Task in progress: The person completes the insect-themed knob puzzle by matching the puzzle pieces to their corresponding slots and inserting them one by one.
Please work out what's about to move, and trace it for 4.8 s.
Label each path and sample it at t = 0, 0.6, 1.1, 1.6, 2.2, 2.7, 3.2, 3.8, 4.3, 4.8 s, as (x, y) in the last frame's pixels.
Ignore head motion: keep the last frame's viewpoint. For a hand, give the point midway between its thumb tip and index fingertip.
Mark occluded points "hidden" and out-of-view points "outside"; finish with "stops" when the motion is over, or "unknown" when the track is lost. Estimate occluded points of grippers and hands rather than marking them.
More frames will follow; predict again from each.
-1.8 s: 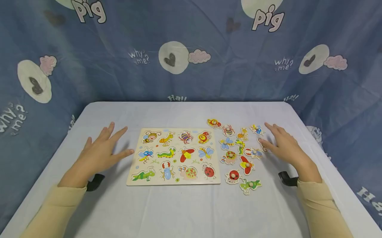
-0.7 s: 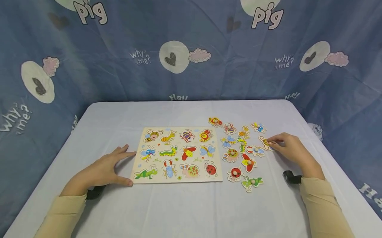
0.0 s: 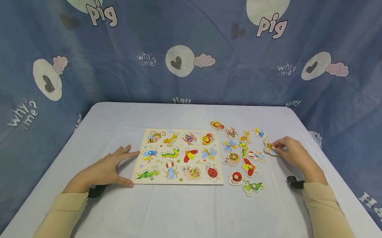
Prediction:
striped bee puzzle piece: (269, 147) (256, 136) (235, 131) (212, 129) (186, 134) (170, 136) (157, 138) (154, 138) stops
right hand: (265, 148) (251, 138) (230, 131) (208, 130) (182, 134) (167, 136) (155, 137) (150, 136) stops

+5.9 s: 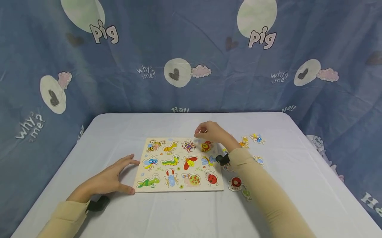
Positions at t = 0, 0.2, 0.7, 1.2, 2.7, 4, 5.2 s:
orange ant puzzle piece: (244, 143) (244, 143) (244, 143) (244, 144) (244, 144) (232, 138) (217, 137)
right hand: (190, 135) (203, 135) (230, 138) (238, 141) (238, 142) (228, 136) (212, 136)

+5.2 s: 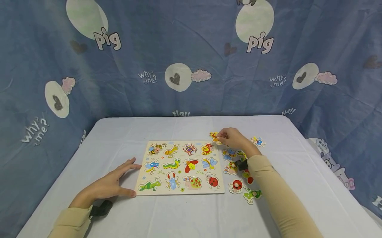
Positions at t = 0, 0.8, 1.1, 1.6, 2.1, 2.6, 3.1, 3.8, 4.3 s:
orange ant puzzle piece: (217, 139) (206, 140) (201, 141) (195, 142) (188, 145) (179, 149) (173, 151) (169, 152) (169, 153)
right hand: (212, 138) (201, 138) (197, 139) (191, 141) (183, 144) (175, 147) (169, 149) (166, 151) (166, 152)

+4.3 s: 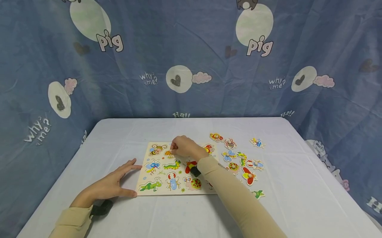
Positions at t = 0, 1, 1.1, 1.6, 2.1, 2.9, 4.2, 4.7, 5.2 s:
right hand: (166, 152) (167, 152) (166, 152) (169, 151) (179, 147) (210, 139) (223, 143) (225, 142) (228, 143)

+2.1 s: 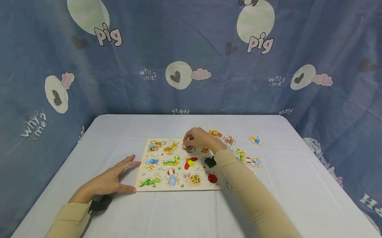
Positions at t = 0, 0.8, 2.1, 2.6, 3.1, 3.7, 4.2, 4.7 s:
right hand: (179, 144) (209, 136) (222, 140) (224, 140) (227, 141) stops

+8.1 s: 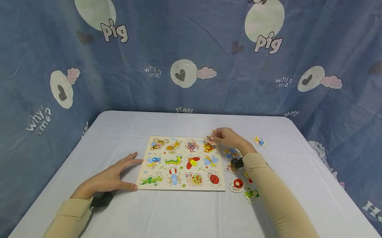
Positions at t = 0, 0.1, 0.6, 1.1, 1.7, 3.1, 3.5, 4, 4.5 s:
striped spider puzzle piece: (211, 139) (209, 139) (201, 142) (195, 143) (192, 145) stops
right hand: (207, 139) (205, 140) (197, 141) (192, 143) (189, 144) (187, 146) (187, 146) (192, 143) (205, 132)

